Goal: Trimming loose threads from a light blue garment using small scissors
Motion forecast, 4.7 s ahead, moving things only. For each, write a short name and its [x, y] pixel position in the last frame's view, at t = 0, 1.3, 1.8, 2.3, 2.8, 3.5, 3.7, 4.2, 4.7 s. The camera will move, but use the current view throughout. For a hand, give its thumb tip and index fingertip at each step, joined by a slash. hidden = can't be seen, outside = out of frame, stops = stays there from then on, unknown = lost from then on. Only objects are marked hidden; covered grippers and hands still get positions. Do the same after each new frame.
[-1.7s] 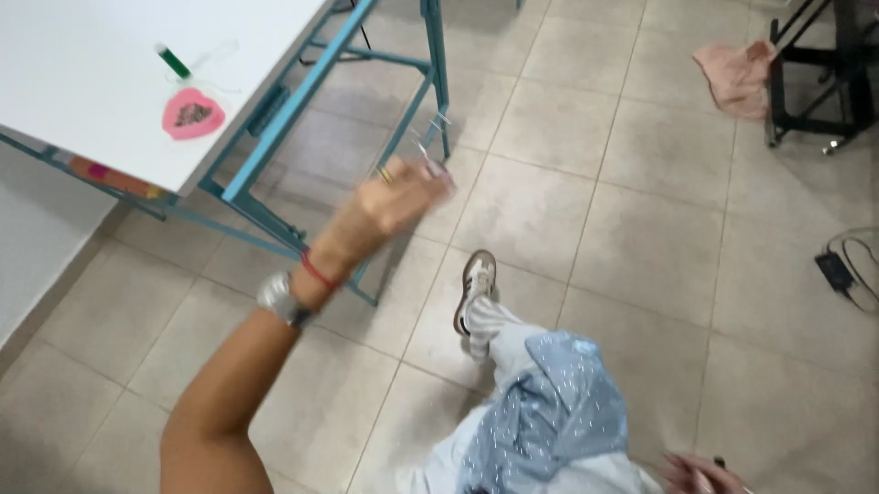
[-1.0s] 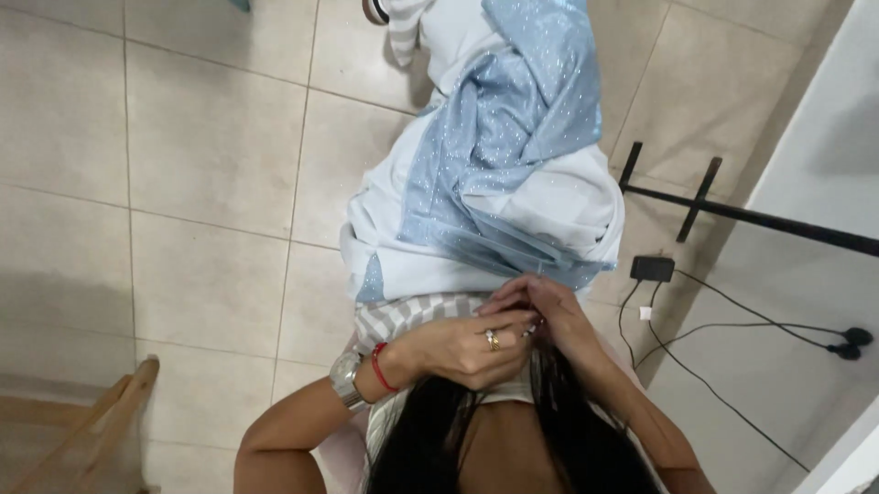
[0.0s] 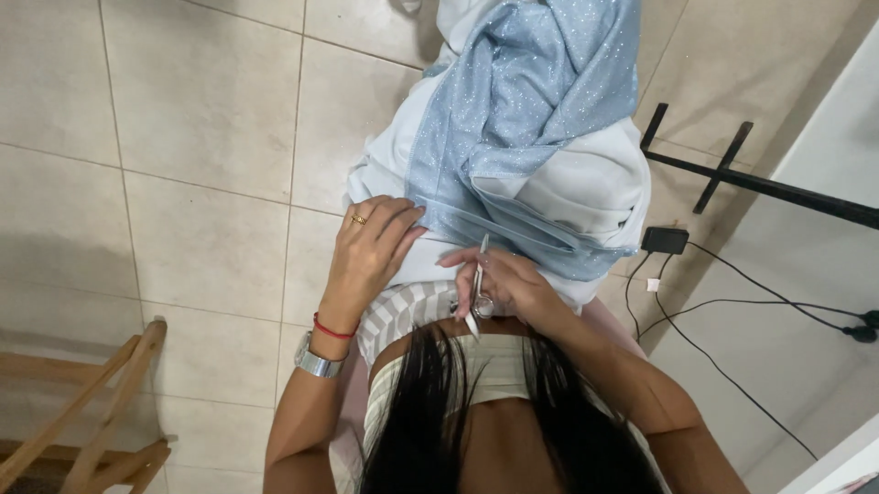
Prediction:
small metal scissors: [478, 281] [464, 258] [450, 243] [471, 253] [483, 259] stops
light blue glittery garment: [508, 148] [504, 127] [483, 137] [475, 140] [481, 130] [492, 125] stops
left hand: [425, 227]/[424, 213] [425, 228]/[418, 224] [406, 248]/[423, 249] [433, 237]/[433, 233] [437, 240]/[439, 226] [438, 246]/[442, 228] [437, 245]/[442, 229] [439, 246]/[444, 232] [440, 247]/[448, 236]
right hand: [482, 257]/[447, 261] [450, 238]/[455, 245] [446, 244]/[450, 240] [439, 252]/[453, 244] [472, 302]/[459, 256] [487, 301]/[458, 264] [488, 298]/[456, 263] [482, 297]/[452, 257] [468, 296]/[456, 264]

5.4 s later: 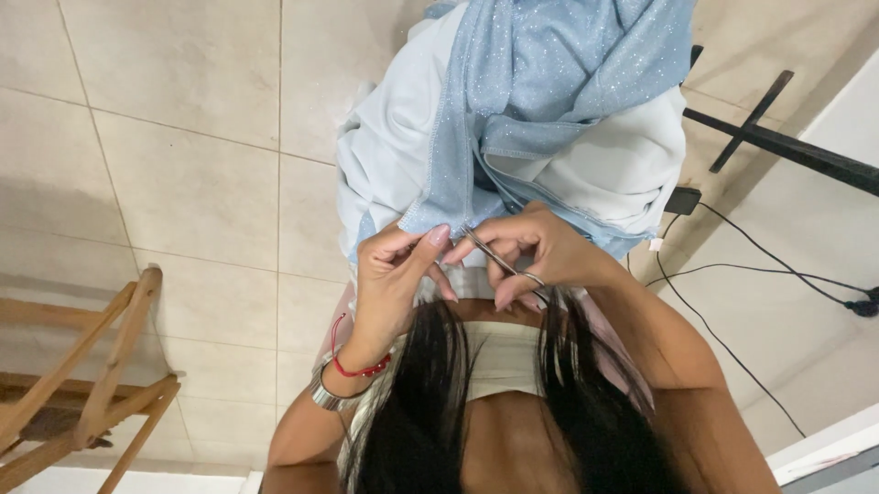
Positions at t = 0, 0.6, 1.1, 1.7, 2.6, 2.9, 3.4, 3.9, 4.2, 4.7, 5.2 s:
left hand: [442, 238]/[444, 218] [440, 237]/[446, 220] [441, 236]/[446, 218] [437, 241]/[439, 223] [443, 239]/[449, 223] [445, 243]/[449, 224] [443, 240]/[450, 226] [444, 238]/[454, 231] [445, 236]/[454, 233] [444, 235]/[456, 248] [444, 236]/[457, 248]
right hand: [493, 310]/[458, 263] [490, 307]/[457, 262] [486, 301]/[457, 258] [491, 310]/[460, 269] [491, 309]/[458, 261] [509, 296]/[469, 254] [495, 309]/[457, 269] [492, 310]/[451, 266] [487, 313]/[450, 265] [483, 313]/[453, 266] [479, 309]/[452, 265]

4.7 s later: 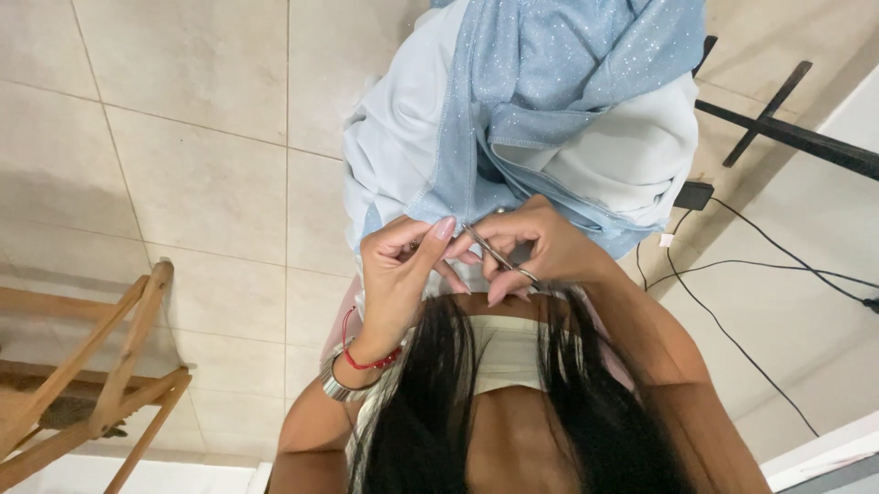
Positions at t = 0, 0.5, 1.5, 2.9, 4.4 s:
small metal scissors: [501, 259] [499, 257] [501, 252] [507, 209] [506, 270]
left hand: [448, 226]/[460, 238] [449, 227]/[461, 239] [450, 218]/[462, 230] stops
right hand: [487, 304]/[457, 257] [483, 301]/[457, 256] [479, 297]/[464, 254] [474, 188]/[464, 196] [502, 326]/[467, 260]

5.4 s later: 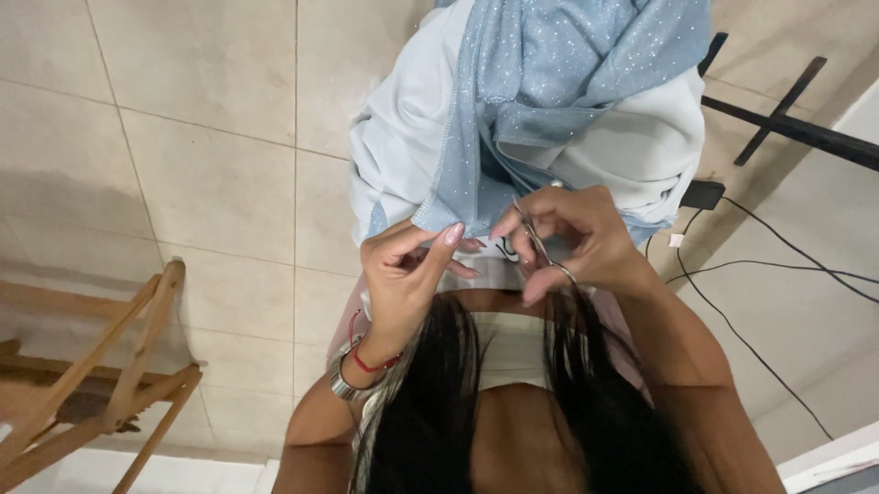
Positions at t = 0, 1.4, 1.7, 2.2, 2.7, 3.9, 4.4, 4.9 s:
small metal scissors: [538, 246] [529, 243] [526, 248] [544, 242] [520, 241] [513, 225] [507, 243] [512, 253]
left hand: [460, 232]/[463, 221] [458, 225]/[462, 221] [460, 226]/[463, 218] [461, 225]/[459, 217] [465, 227]/[460, 216] [464, 228]/[466, 210] [447, 215]/[468, 215] [464, 208]/[468, 212]
right hand: [515, 303]/[502, 232] [478, 232]/[480, 205] [486, 222]/[483, 222] [495, 233]/[500, 215] [490, 219]/[477, 214] [472, 206]/[474, 204] [467, 228]/[463, 228] [477, 238]/[468, 233]

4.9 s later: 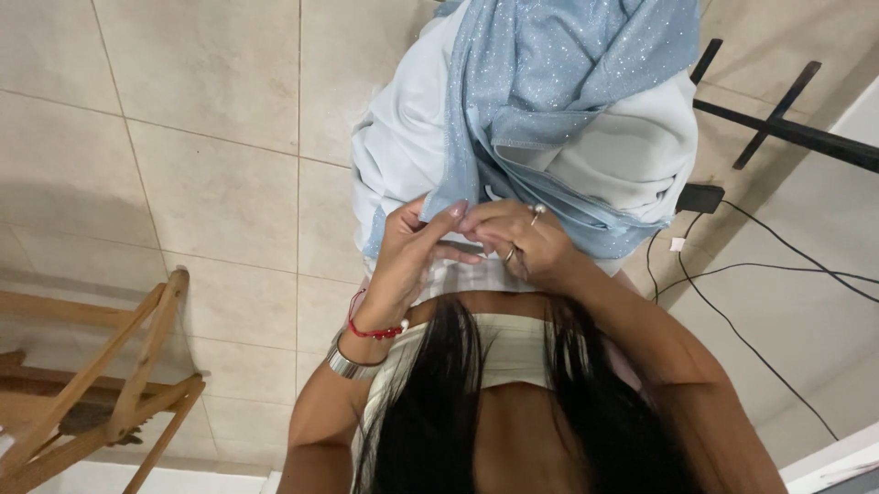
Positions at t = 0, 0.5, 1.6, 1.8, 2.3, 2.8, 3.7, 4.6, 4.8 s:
small metal scissors: [511, 251] [515, 228] [520, 228] [529, 241] [610, 222] [639, 219] [580, 297] [566, 273] [568, 273]
light blue glittery garment: [527, 121] [529, 121] [526, 116] [526, 115] [573, 86] [622, 77] [613, 90] [611, 99] [611, 100]
left hand: [464, 209]/[467, 212] [452, 198]/[453, 209] [471, 237]/[466, 228] [473, 232]/[468, 207] [538, 187]/[534, 185] [558, 184]/[546, 177] [536, 197]/[529, 200] [538, 211]/[536, 220] [537, 211]/[537, 220]
right hand: [477, 236]/[468, 232] [472, 219]/[471, 221] [466, 207]/[464, 196] [491, 198]/[480, 192] [585, 172]/[576, 166] [587, 173]/[585, 163] [534, 348]/[539, 240] [558, 344]/[518, 262] [560, 340]/[518, 260]

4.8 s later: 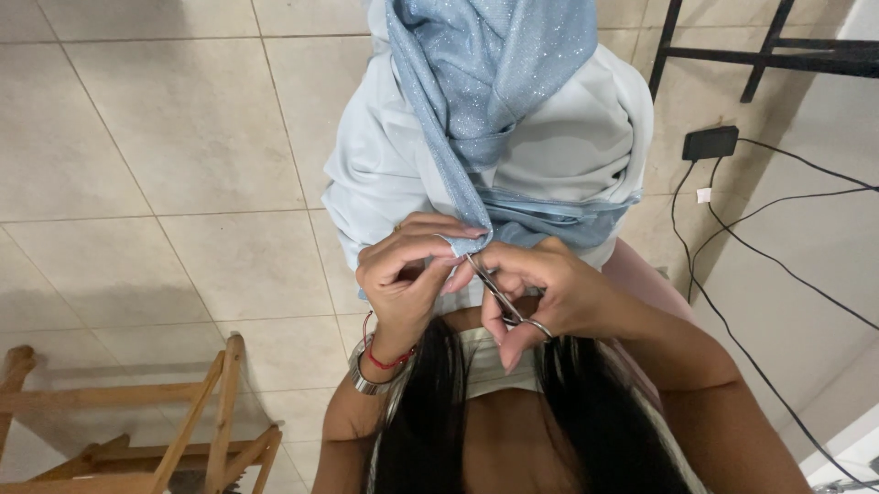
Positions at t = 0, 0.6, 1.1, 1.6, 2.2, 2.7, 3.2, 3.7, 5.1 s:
small metal scissors: [500, 295] [496, 292] [495, 296] [497, 295] [498, 298] [494, 295] [496, 294] [524, 293] [552, 263]
left hand: [456, 246]/[459, 253] [464, 252]/[456, 255] [463, 254]/[458, 256] [466, 254]/[460, 258] [468, 250]/[460, 254] [470, 249]/[462, 255] [472, 248]/[464, 252] [479, 253]/[472, 256] [477, 245]/[470, 247]
right hand: [500, 363]/[456, 292] [490, 355]/[456, 295] [478, 365]/[461, 304] [482, 361]/[464, 306] [485, 364]/[458, 294] [485, 363]/[459, 297] [483, 362]/[464, 309] [502, 362]/[481, 291] [488, 233]/[489, 226]

